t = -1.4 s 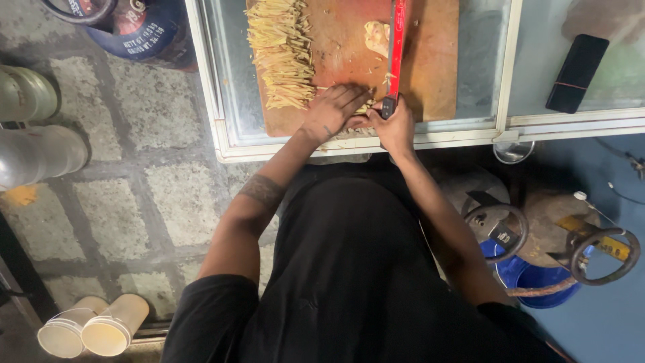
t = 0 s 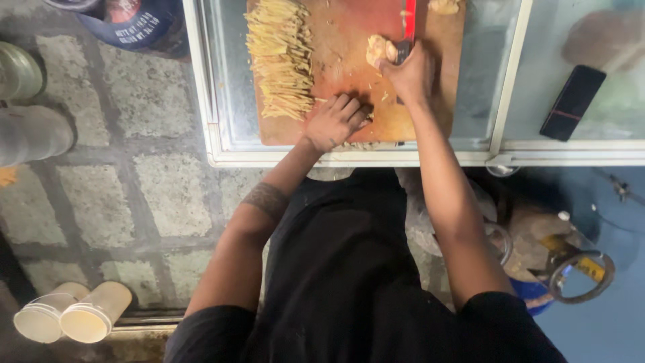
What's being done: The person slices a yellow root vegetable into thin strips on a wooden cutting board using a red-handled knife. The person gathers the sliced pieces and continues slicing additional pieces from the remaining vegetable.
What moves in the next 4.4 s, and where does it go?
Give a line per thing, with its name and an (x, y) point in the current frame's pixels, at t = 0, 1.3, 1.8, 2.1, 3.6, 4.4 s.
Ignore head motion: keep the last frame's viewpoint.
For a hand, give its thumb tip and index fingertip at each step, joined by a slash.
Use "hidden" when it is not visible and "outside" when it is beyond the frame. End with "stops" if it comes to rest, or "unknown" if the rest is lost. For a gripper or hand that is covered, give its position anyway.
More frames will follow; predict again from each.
long red knife with black handle: (409, 22) (470, 5) (467, 10) (436, 56) (460, 136) (401, 131)
small bunch of ginger strips: (361, 117) hidden hidden (347, 50) stops
large stack of ginger slices: (380, 49) (447, 64) (437, 74) (404, 90) hidden (401, 119)
left hand: (365, 123)/(368, 108) (390, 48)/(387, 16) (391, 46)/(374, 32) (384, 60)/(373, 40) (414, 122)/(408, 92) (396, 116)/(393, 83)
right hand: (377, 62)/(401, 50) (433, 77)/(453, 66) (424, 90)/(446, 79) (394, 104)/(420, 98) (419, 180)/(426, 182) (397, 179)/(410, 171)

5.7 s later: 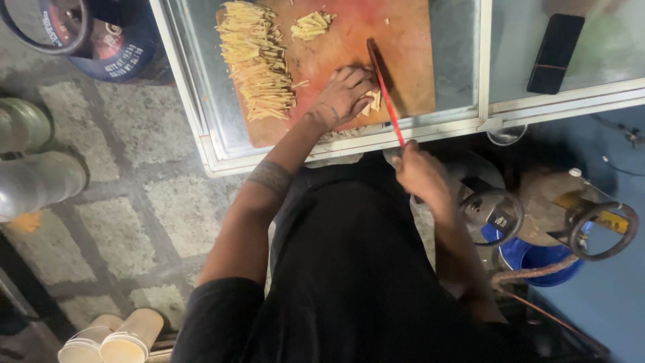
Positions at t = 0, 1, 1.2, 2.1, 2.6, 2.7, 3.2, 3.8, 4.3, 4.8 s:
long red knife with black handle: (390, 109) (383, 106) (387, 106) (385, 101) (377, 91) (380, 91) (385, 101) (380, 92) (371, 93) (369, 99)
large stack of ginger slices: (372, 102) (368, 101) (369, 100) (369, 99) (371, 97) (372, 94) (372, 98) (378, 90) (375, 91) (374, 96)
right hand: (392, 154)/(406, 149) (384, 147)/(399, 140) (385, 152)/(399, 147) (381, 146)/(394, 145) (378, 140)/(396, 128) (379, 143)/(391, 141) (393, 150)/(407, 144) (383, 146)/(396, 143) (379, 142)/(394, 134) (371, 142)/(388, 125)

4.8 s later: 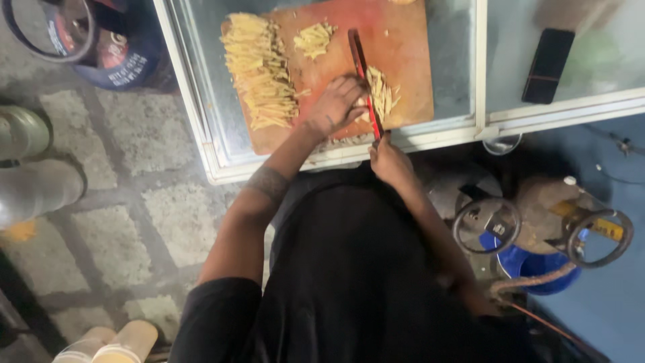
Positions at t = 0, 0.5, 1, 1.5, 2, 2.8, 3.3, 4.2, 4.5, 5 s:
long red knife with black handle: (369, 101) (378, 94) (376, 98) (379, 98) (378, 99) (385, 115) (376, 90) (370, 93) stops
large stack of ginger slices: (375, 98) (377, 90) (381, 94) (383, 93) (378, 96) (379, 93) (384, 84) stops
left hand: (365, 107)/(367, 86) (361, 103)/(362, 81) (368, 75)/(362, 66) (371, 66)/(369, 58) (365, 97)/(367, 84) (364, 112)/(370, 96) (367, 104)/(373, 87) (365, 109)/(368, 88) (366, 107)/(369, 84) (361, 102)/(366, 89)
right hand: (370, 144)/(387, 127) (379, 143)/(392, 132) (374, 146)/(387, 133) (379, 146)/(387, 141) (384, 145)/(396, 139) (387, 157)/(400, 153) (379, 144)/(395, 136) (377, 148)/(396, 134) (371, 146)/(392, 126) (374, 143)/(388, 133)

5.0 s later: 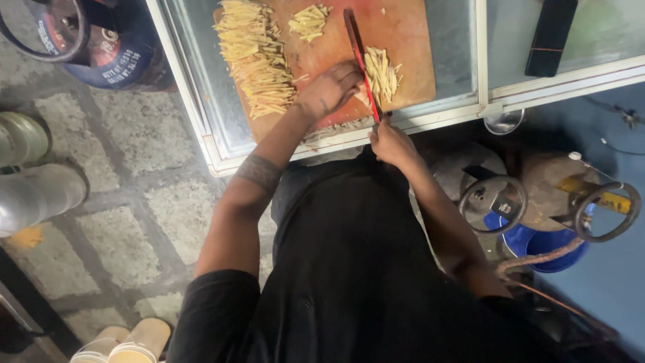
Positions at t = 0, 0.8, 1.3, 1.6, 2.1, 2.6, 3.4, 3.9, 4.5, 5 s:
long red knife with black handle: (367, 83) (378, 88) (367, 80) (366, 83) (377, 97) (371, 78) (362, 80) (366, 86) (382, 77) (471, 58)
large stack of ginger slices: (378, 77) (384, 71) (381, 71) (383, 73) (383, 73) (385, 65) (383, 71) (383, 77) (374, 81) (396, 82)
left hand: (357, 93)/(362, 80) (359, 87)/(367, 70) (359, 86)/(364, 73) (359, 86)/(364, 76) (355, 84)/(362, 80) (358, 83)/(364, 77) (349, 86)/(362, 77) (348, 86)/(351, 83) (346, 102)/(346, 77) (376, 103)/(424, 63)
right hand: (373, 134)/(387, 123) (377, 140)/(392, 133) (377, 131)/(394, 120) (376, 134)/(389, 125) (377, 140)/(392, 131) (380, 138)/(394, 135) (371, 132)/(389, 116) (374, 133)/(386, 128) (396, 118)/(387, 130) (444, 123)/(443, 125)

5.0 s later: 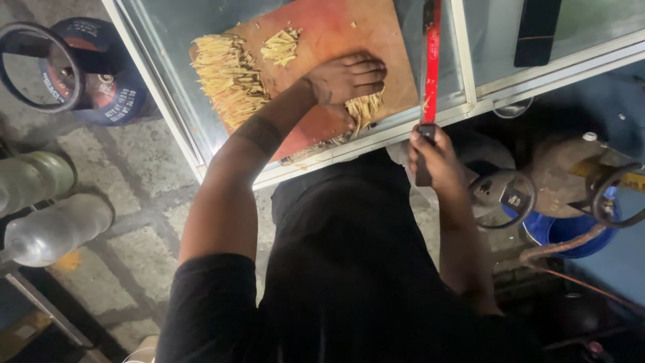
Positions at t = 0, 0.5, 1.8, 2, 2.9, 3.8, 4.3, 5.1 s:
long red knife with black handle: (431, 71) (371, 56) (367, 39) (350, 33) (288, 54) (389, 24) outside outside
large stack of ginger slices: (364, 101) (343, 100) (314, 98) (316, 98) (313, 102) (294, 51) hidden hidden
small stack of ginger slices: hidden hidden outside outside outside outside outside (377, 10)
left hand: (347, 124)/(386, 81) (350, 115)/(334, 83) (323, 123)/(292, 81) (329, 132)/(298, 81) (329, 124)/(290, 84) (309, 60)/(275, 23) (386, 17)/outside outside
right hand: (414, 137)/(415, 139) (357, 127)/(377, 108) (347, 103)/(357, 95) (344, 92)/(351, 80) (325, 99)/(327, 83) (381, 103)/(389, 94) (467, 56)/(477, 49) outside

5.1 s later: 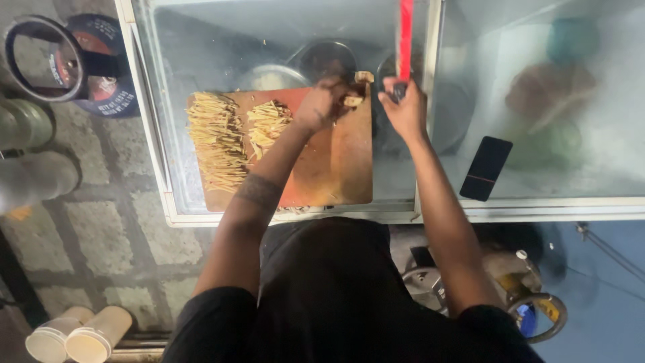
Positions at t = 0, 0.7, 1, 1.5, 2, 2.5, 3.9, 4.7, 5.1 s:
long red knife with black handle: (405, 42) (348, 22) (366, 18) (361, 42) (405, 43) (401, 51) (343, 120) (313, 165) (300, 160)
small stack of ginger slices: (352, 101) (339, 125) (346, 121) (349, 113) (350, 114) (363, 115) (317, 169) (279, 186) (276, 183)
small ginger piece: (364, 77) (361, 72) (367, 67) (358, 108) (371, 98) (372, 108) (324, 179) (291, 186) (287, 182)
left hand: (352, 110)/(357, 93) (331, 126)/(336, 112) (335, 126)/(339, 109) (337, 125)/(336, 104) (342, 132)/(341, 98) (352, 125)/(360, 105) (314, 183)/(307, 168) (252, 210)/(250, 193) (257, 213)/(251, 193)
right hand: (380, 96)/(392, 84) (365, 62)/(372, 47) (370, 62)/(377, 46) (358, 104)/(364, 94) (370, 97)/(382, 95) (372, 105)/(383, 101) (321, 177)/(329, 172) (288, 200)/(298, 198) (280, 200)/(289, 194)

